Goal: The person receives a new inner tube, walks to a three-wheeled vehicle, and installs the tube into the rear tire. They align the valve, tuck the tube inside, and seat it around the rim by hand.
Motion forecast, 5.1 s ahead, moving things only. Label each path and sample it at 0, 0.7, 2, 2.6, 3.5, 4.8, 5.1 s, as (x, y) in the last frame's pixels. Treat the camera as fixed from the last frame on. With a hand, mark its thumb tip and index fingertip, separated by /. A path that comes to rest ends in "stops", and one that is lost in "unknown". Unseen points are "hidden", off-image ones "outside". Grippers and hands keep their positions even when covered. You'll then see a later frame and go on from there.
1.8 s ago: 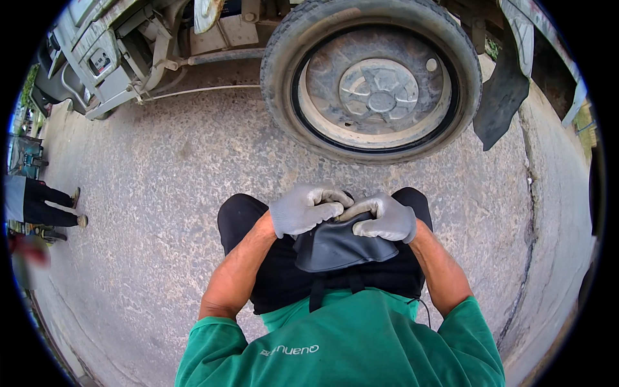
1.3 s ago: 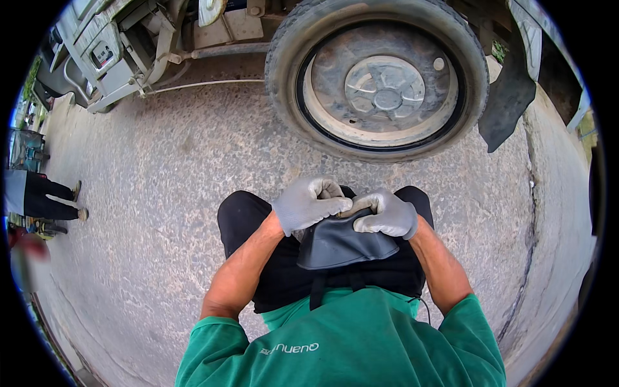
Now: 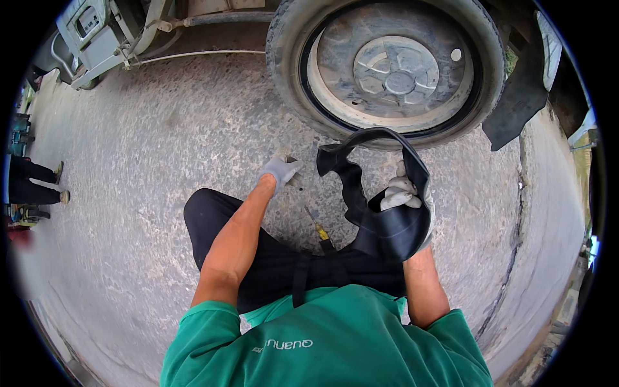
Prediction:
black rubber inner tube: (385, 198) (395, 179) (348, 143) (355, 158) (355, 168) (385, 157) (365, 168)
vehicle wheel with gray tire: (392, 66) (392, 66) (383, 63) (384, 61) (379, 61) (392, 65) (392, 65)
left hand: (301, 161)/(299, 165) (299, 90)/(313, 97) (325, 129)/(323, 118) (334, 142)/(329, 130) (350, 147)/(349, 128) (354, 114)/(343, 111) (333, 115)/(329, 112)
right hand: (421, 181)/(406, 163) (437, 150)/(414, 146) (361, 156)/(369, 134) (374, 161)/(379, 137) (394, 130)/(394, 121) (429, 124)/(427, 116) (404, 153)/(393, 134)

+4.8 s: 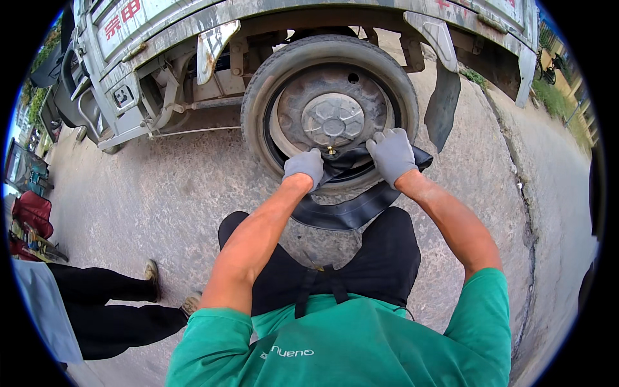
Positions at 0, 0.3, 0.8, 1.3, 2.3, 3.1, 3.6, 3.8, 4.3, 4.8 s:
black rubber inner tube: (350, 189) (334, 200) (327, 198) (329, 204) (329, 207) (330, 206) (330, 207) (322, 199) (315, 192) (309, 187)
left hand: (320, 161)/(313, 161) (305, 166)/(304, 165) (317, 172)/(311, 169) (323, 198)/(312, 184) (328, 193)/(324, 183) (329, 187)/(329, 179) (320, 191)/(322, 173) (302, 212)/(288, 195) (289, 213)/(296, 210) (282, 157)/(294, 139)
right hand: (375, 150)/(373, 145) (356, 178)/(341, 165) (347, 168)/(347, 165) (345, 182)/(349, 179) (335, 189)/(340, 179) (342, 191)/(344, 186) (337, 195)/(343, 185) (337, 196)/(342, 185) (340, 193)/(343, 186) (339, 191)/(339, 183)

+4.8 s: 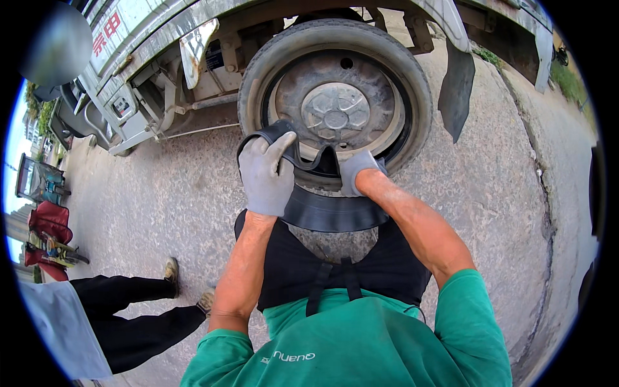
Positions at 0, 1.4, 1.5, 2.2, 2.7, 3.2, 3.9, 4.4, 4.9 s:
black rubber inner tube: (314, 184) (333, 191) (330, 194) (336, 127) (347, 153) (342, 138) (326, 105) (338, 139) (342, 132)
left hand: (281, 156)/(291, 137) (316, 153)/(311, 141) (317, 152)/(311, 141) (285, 124)/(296, 119) (318, 212)/(307, 175) (277, 165)/(283, 151) (263, 111)/(267, 99) (275, 109)/(282, 104) (292, 114)/(286, 101)
right hand: (349, 184)/(350, 176) (359, 231)/(356, 208) (349, 234)/(344, 219) (388, 114)/(389, 108) (387, 114)/(388, 113) (396, 114)/(388, 113) (385, 107)/(384, 77) (391, 112)/(383, 126) (396, 86)/(374, 88)

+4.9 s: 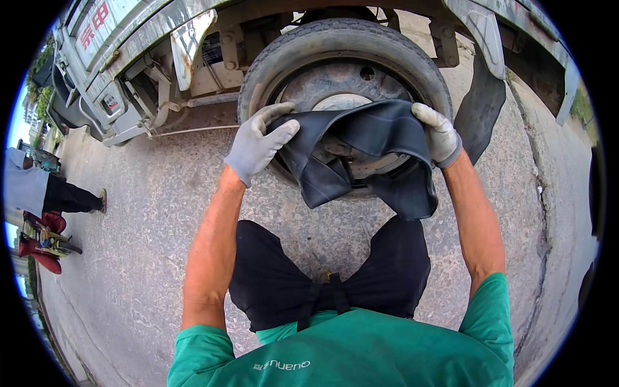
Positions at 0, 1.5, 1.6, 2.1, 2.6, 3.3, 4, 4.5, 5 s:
black rubber inner tube: (353, 150) (312, 145) (312, 149) (326, 143) (349, 149) (338, 146) (343, 140) (346, 138) (356, 141)
left hand: (298, 126)/(291, 109) (239, 94)/(261, 84) (235, 96)/(255, 91) (252, 97)/(263, 100) (352, 228)/(346, 190) (354, 190)/(328, 169) (320, 196)/(323, 171) (318, 197)/(324, 173) (327, 197)/(322, 180)
right hand: (418, 105)/(392, 104) (376, 178)/(375, 164) (384, 163)/(385, 158) (439, 98)/(424, 95) (430, 95)/(420, 101) (404, 77)/(395, 90) (432, 110)/(421, 112) (435, 114)/(424, 114) (452, 112)/(436, 110)

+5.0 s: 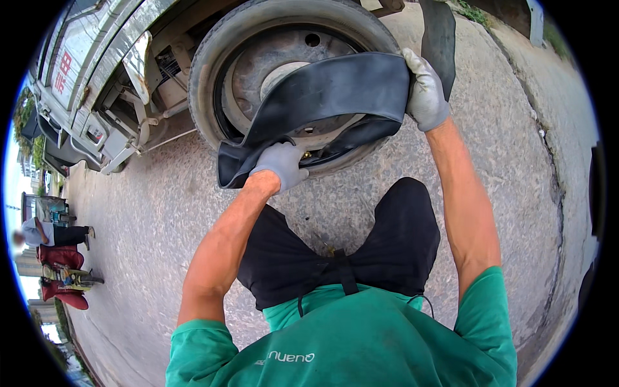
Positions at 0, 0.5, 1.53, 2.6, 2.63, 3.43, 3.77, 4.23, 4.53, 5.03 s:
black rubber inner tube: (314, 108) (311, 105) (311, 115) (320, 191) (320, 194) (329, 190) (330, 191) (331, 188) (339, 187) (337, 190)
left hand: (304, 172)/(298, 156) (313, 171)/(302, 162) (312, 160)/(314, 151) (310, 162)/(310, 153) (311, 162)/(310, 153) (318, 166)/(318, 160) (317, 166)/(319, 160) (321, 168)/(323, 159) (325, 168)/(327, 159) (327, 171)/(328, 163)
right hand: (404, 53)/(387, 56) (394, 70)/(388, 57) (329, 138)/(332, 134) (325, 153)/(323, 131) (325, 153)/(321, 131) (331, 139)/(340, 122) (324, 138)/(334, 126) (333, 142)/(335, 139) (343, 141)/(338, 132) (351, 154)/(353, 151)

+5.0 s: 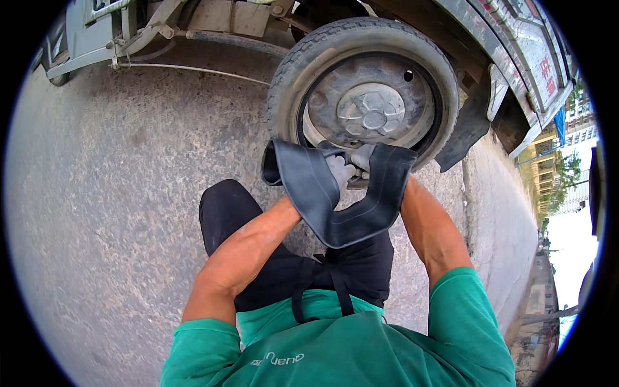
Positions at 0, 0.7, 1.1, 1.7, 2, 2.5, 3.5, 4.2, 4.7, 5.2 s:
left hand: (342, 179)/(345, 173) (344, 177)/(347, 169) (345, 180)/(349, 174) (342, 186)/(343, 181) (343, 190)/(343, 185) (338, 194)/(336, 189) (326, 184)/(324, 180) (336, 187)/(329, 177) (323, 182)/(318, 175) (321, 181)/(320, 175)
right hand: (358, 172)/(356, 170) (360, 174)/(361, 171) (362, 177)/(361, 176) (355, 170)/(360, 168) (355, 169)/(362, 167) (362, 171)/(370, 166) (361, 165)/(371, 165) (362, 161)/(372, 165) (355, 160)/(367, 164) (354, 164)/(358, 165)

